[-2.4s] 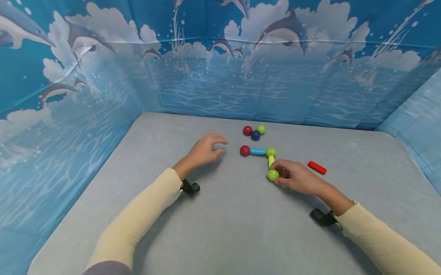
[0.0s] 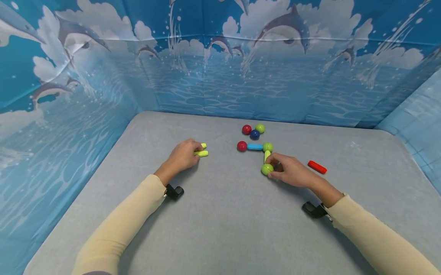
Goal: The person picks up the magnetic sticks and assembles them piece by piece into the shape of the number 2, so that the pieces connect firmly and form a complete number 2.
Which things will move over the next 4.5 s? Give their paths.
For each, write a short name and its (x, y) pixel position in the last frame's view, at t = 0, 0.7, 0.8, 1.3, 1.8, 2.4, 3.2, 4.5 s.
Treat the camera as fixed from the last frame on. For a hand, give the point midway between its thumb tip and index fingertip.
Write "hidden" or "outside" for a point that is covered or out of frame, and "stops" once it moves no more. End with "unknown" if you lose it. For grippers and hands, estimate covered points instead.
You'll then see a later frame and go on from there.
yellow-green magnetic stick: (201, 154) (212, 155) (218, 156) (239, 155) (242, 155) (248, 164) (255, 166) (255, 167)
left hand: (207, 154) (220, 156) (225, 157) (248, 154) (251, 156) (257, 165) (263, 167) (253, 138)

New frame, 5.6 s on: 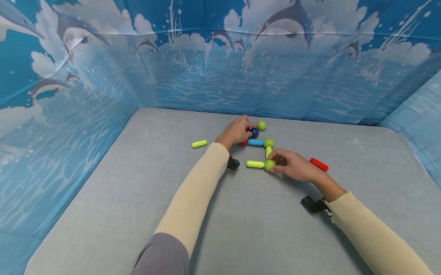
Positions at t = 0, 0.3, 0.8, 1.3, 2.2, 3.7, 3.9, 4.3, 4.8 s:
dark blue magnetic ball: (254, 132) (254, 133) (254, 129) (241, 133) (231, 160) (238, 161) stops
left hand: (261, 130) (262, 132) (262, 127) (251, 133) (239, 159) (246, 161) (248, 161) (249, 161) (242, 157)

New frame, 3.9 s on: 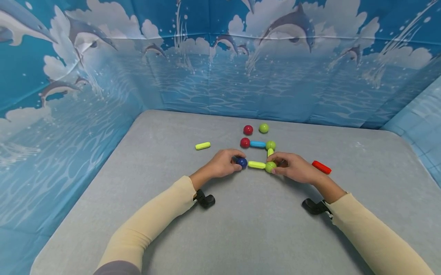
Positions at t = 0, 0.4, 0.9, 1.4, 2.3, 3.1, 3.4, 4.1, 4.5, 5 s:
yellow-green magnetic stick: (203, 145) (203, 145) (203, 145) (203, 145) (204, 145) (204, 146) (205, 147) (214, 159) (228, 170) (234, 171)
left hand: (250, 162) (252, 162) (245, 159) (218, 146) (210, 141) (213, 146) (211, 146) (221, 160) (235, 172) (241, 172)
right hand: (276, 167) (275, 167) (275, 167) (275, 168) (252, 160) stops

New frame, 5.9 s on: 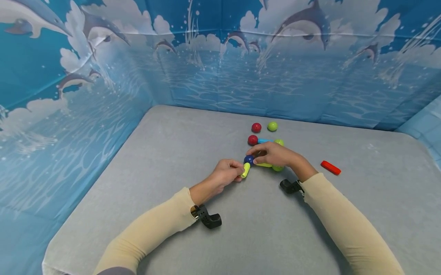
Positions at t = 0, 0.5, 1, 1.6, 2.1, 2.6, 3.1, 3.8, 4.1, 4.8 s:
left hand: (252, 170) (253, 171) (253, 171) (253, 172) (244, 162) (249, 157) (258, 160) stops
right hand: (257, 159) (257, 159) (258, 159) (257, 159) (277, 159) (340, 179) (330, 179) (314, 161) (305, 146) (270, 126)

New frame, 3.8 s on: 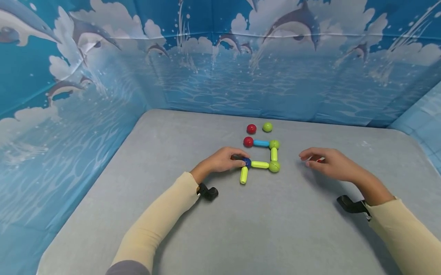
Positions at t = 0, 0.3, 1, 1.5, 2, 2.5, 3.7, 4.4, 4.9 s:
red magnetic ball: (252, 129) (252, 129) (252, 129) (251, 130) (251, 132) (256, 126) (286, 182) (261, 191) (247, 191)
right hand: (309, 161) (299, 145) (264, 126) (259, 129) (258, 131) (262, 127) (294, 185) (268, 194) (255, 191)

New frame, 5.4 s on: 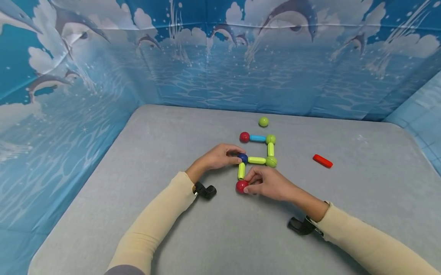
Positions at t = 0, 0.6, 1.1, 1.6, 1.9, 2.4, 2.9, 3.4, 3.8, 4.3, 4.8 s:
red magnetic stick: (322, 161) (322, 161) (322, 161) (322, 161) (322, 161) (321, 160) (321, 159) (320, 155) (318, 154) (316, 158) (304, 164)
right hand: (252, 187) (251, 185) (249, 185) (254, 185) (265, 191) (302, 167) (330, 156) (327, 156) (324, 156) (322, 159) (309, 165)

